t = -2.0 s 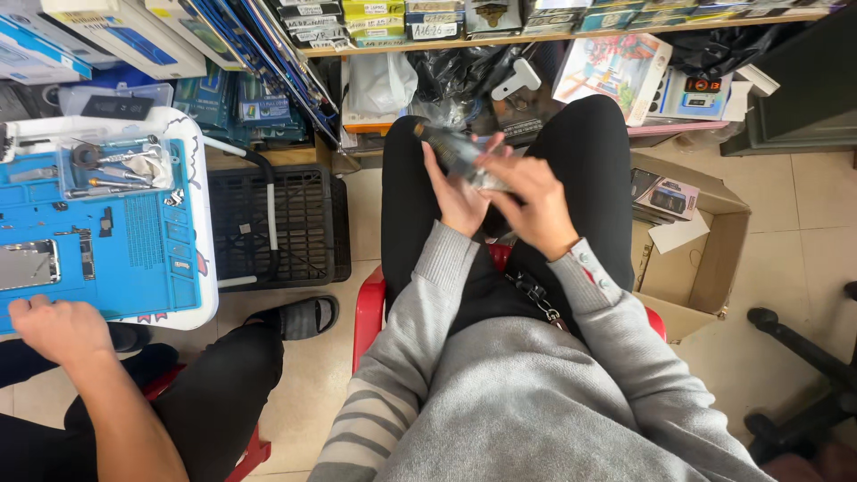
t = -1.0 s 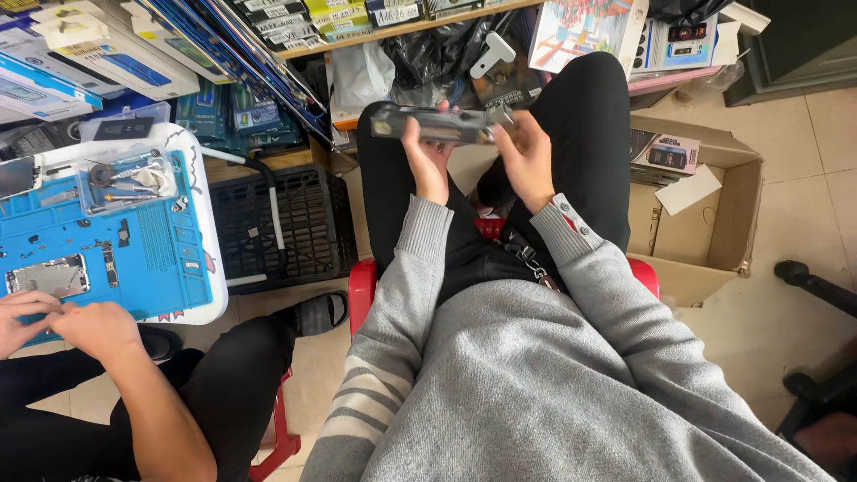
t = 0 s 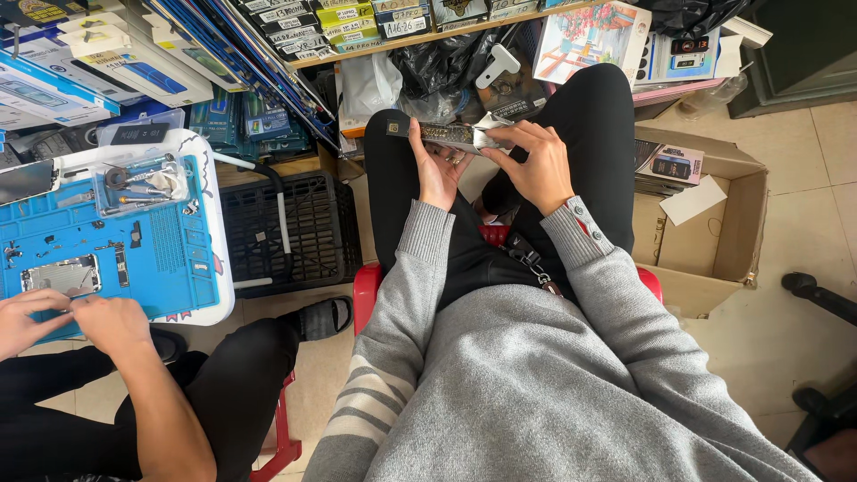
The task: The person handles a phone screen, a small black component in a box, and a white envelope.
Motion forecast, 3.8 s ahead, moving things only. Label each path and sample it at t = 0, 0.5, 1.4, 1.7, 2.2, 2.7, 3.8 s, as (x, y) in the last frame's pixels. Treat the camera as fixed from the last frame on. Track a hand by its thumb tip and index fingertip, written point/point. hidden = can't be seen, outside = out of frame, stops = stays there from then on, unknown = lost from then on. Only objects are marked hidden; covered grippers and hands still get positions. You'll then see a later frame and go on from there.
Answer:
black screen protector box: (442, 137) (444, 135) (444, 136) (445, 134) (447, 131) (448, 128) (439, 120)
left hand: (408, 117)/(438, 126) (414, 118)/(444, 129) (409, 117)/(439, 130) (419, 121)/(443, 135) (427, 117)/(440, 132) (433, 110)/(444, 129) (424, 104)/(428, 126)
right hand: (485, 150)/(489, 133) (484, 153)/(490, 138) (481, 153)/(486, 135) (489, 155)/(492, 137) (492, 150)/(494, 136) (492, 144)/(497, 132) (508, 127)/(514, 115)

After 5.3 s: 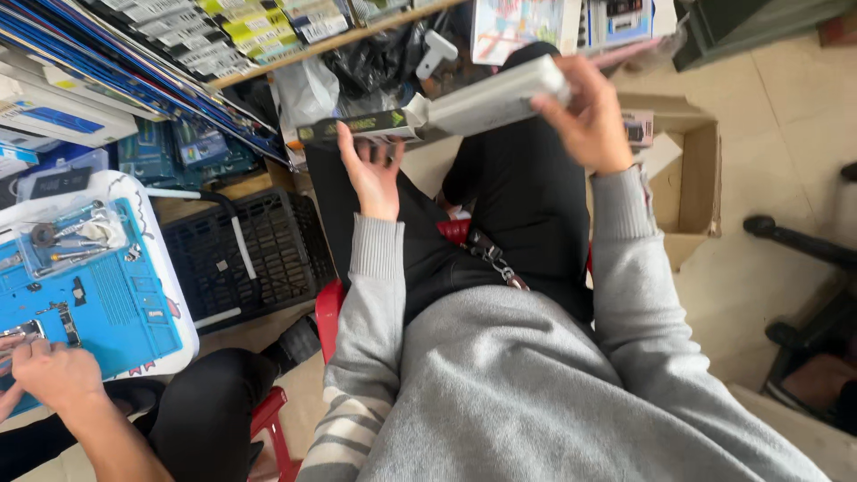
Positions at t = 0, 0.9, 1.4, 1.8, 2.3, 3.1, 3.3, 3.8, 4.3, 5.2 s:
black screen protector box: (359, 129) (524, 223) (527, 224) (523, 220) (644, 161) (652, 201) stops
stack of white envelopes: (495, 102) (486, 170) (479, 178) (461, 161) (437, 157) (456, 157) (452, 160) (453, 164) stops
left hand: (342, 130)/(359, 122) (443, 141)/(509, 148) (486, 172)/(497, 181) (469, 161)/(491, 141) (434, 145)/(464, 138) (426, 135)/(479, 137) (431, 137)/(463, 131) (430, 133)/(461, 131) (444, 138)/(480, 143) (439, 139)/(481, 151)
right hand: (531, 97)/(541, 69) (492, 133)/(490, 131) (488, 155)/(480, 125) (527, 213)/(518, 155) (670, 173)/(665, 180) (572, 91)/(565, 87) (465, 130)/(473, 92) (461, 136)/(470, 107) (477, 120)/(482, 116) (498, 101)/(498, 109)

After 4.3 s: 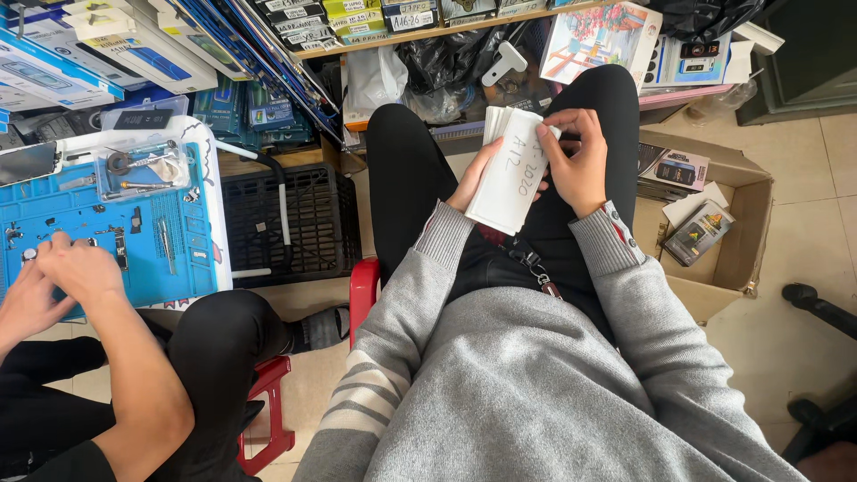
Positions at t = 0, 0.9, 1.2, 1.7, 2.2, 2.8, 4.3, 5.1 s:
stack of white envelopes: (513, 169) (513, 167) (511, 169) (508, 168) (510, 172) (511, 172) (508, 174) (533, 165)
left hand: (505, 138)/(537, 150) (500, 138)/(536, 158) (501, 142)/(537, 160) (499, 142)/(537, 160) (501, 147)/(539, 164) (506, 149)/(542, 167) (506, 137)/(542, 160) (521, 125)/(534, 129)
right hand: (542, 126)/(547, 122) (565, 111)/(563, 119) (567, 111)/(559, 127) (556, 123)/(558, 124) (554, 128)/(557, 128) (560, 126)/(559, 128) (537, 139)/(545, 111) (544, 126)/(550, 118)

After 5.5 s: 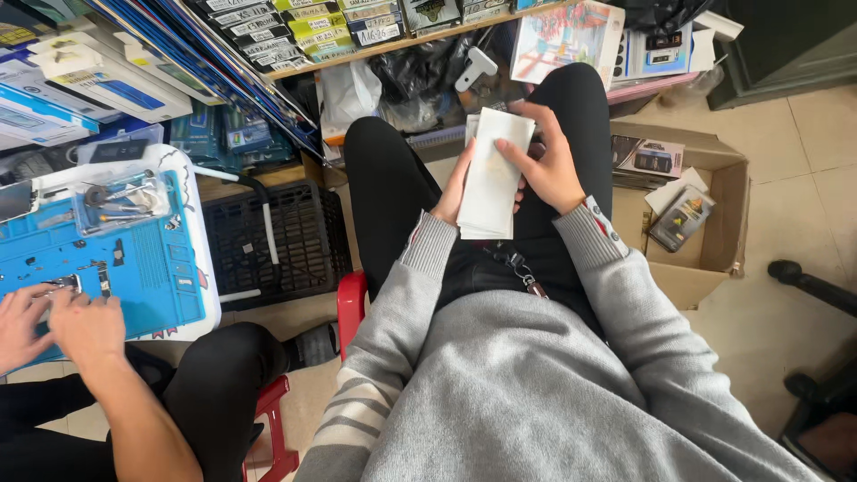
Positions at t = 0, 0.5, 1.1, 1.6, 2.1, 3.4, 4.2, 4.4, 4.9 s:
black screen protector with gold logo: hidden hidden hidden hidden hidden hidden hidden (523, 115) (591, 99)
left hand: (474, 141)/(515, 159) (471, 138)/(509, 159) (472, 152)/(511, 171) (480, 151)/(516, 174) (487, 149)/(527, 174) (485, 146)/(522, 171) (488, 148)/(527, 166) (490, 149)/(527, 173) (491, 154)/(530, 175)
right hand: (499, 142)/(515, 107) (511, 123)/(514, 122) (512, 126)/(515, 123) (516, 128)/(515, 121) (539, 104)/(535, 112) (523, 124)/(524, 120) (520, 135)/(521, 129) (534, 119)/(532, 121) (659, 72)/(651, 78)

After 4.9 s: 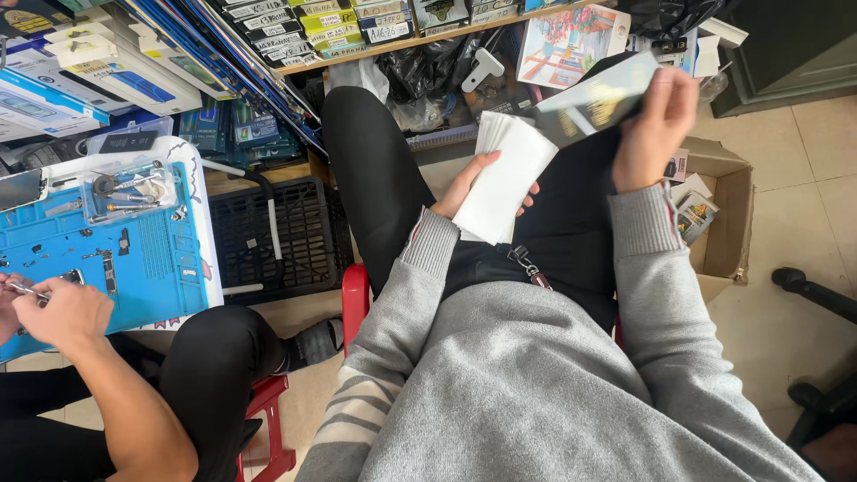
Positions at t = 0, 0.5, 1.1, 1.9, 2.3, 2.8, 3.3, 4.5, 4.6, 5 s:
stack of white envelopes: (503, 177) (486, 170) (487, 170) (463, 166) (483, 168) (469, 164) (477, 166) (483, 164) stops
black screen protector with gold logo: (597, 100) (521, 152) (516, 144) (465, 124) (503, 139) (477, 126) (491, 129) (505, 131) (508, 130) (516, 133)
left hand: (498, 152)/(536, 175) (491, 142)/(513, 144) (492, 139)/(521, 149) (442, 123)/(480, 120) (478, 139)/(515, 148) (453, 129)/(488, 120) (463, 131)/(506, 136) (477, 131)/(504, 133) (485, 133)/(507, 136) (493, 148)/(495, 151)
right hand: (665, 74)/(657, 80) (558, 102)/(554, 106) (535, 117)/(537, 77) (471, 188)/(453, 166) (525, 126)/(519, 90) (501, 155)/(481, 135) (532, 129)/(514, 98) (514, 134)/(529, 127) (516, 132)/(530, 126) (528, 130)/(539, 125)

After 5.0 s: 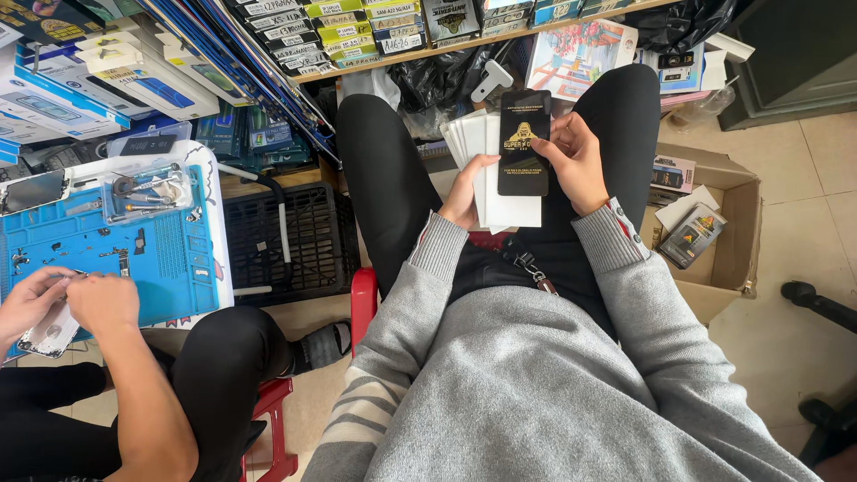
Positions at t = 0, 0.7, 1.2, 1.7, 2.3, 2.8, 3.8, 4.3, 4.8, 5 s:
stack of white envelopes: (495, 171) (513, 179) (511, 179) (511, 179) (498, 161) (505, 155) (499, 165) (513, 193) stops
black screen protector with gold logo: (524, 142) (607, 84) (617, 82) (601, 85) (609, 94) (560, 114) (549, 115) (609, 89) (579, 102) (571, 106)
left hand: (501, 156)/(503, 159) (523, 175)/(512, 159) (519, 174)/(510, 159) (519, 173)/(509, 160) (499, 156)/(499, 142) (511, 146)/(479, 129) (496, 139)/(498, 133) (522, 172)/(527, 165) stops
right hand: (536, 139)/(547, 134) (609, 102)/(624, 109) (619, 103)/(636, 108) (607, 103)/(622, 107) (611, 115)/(588, 110) (535, 131)/(545, 135) (522, 141)/(533, 142) (602, 106)/(627, 75) (575, 113)/(655, 68) (573, 117)/(653, 65)

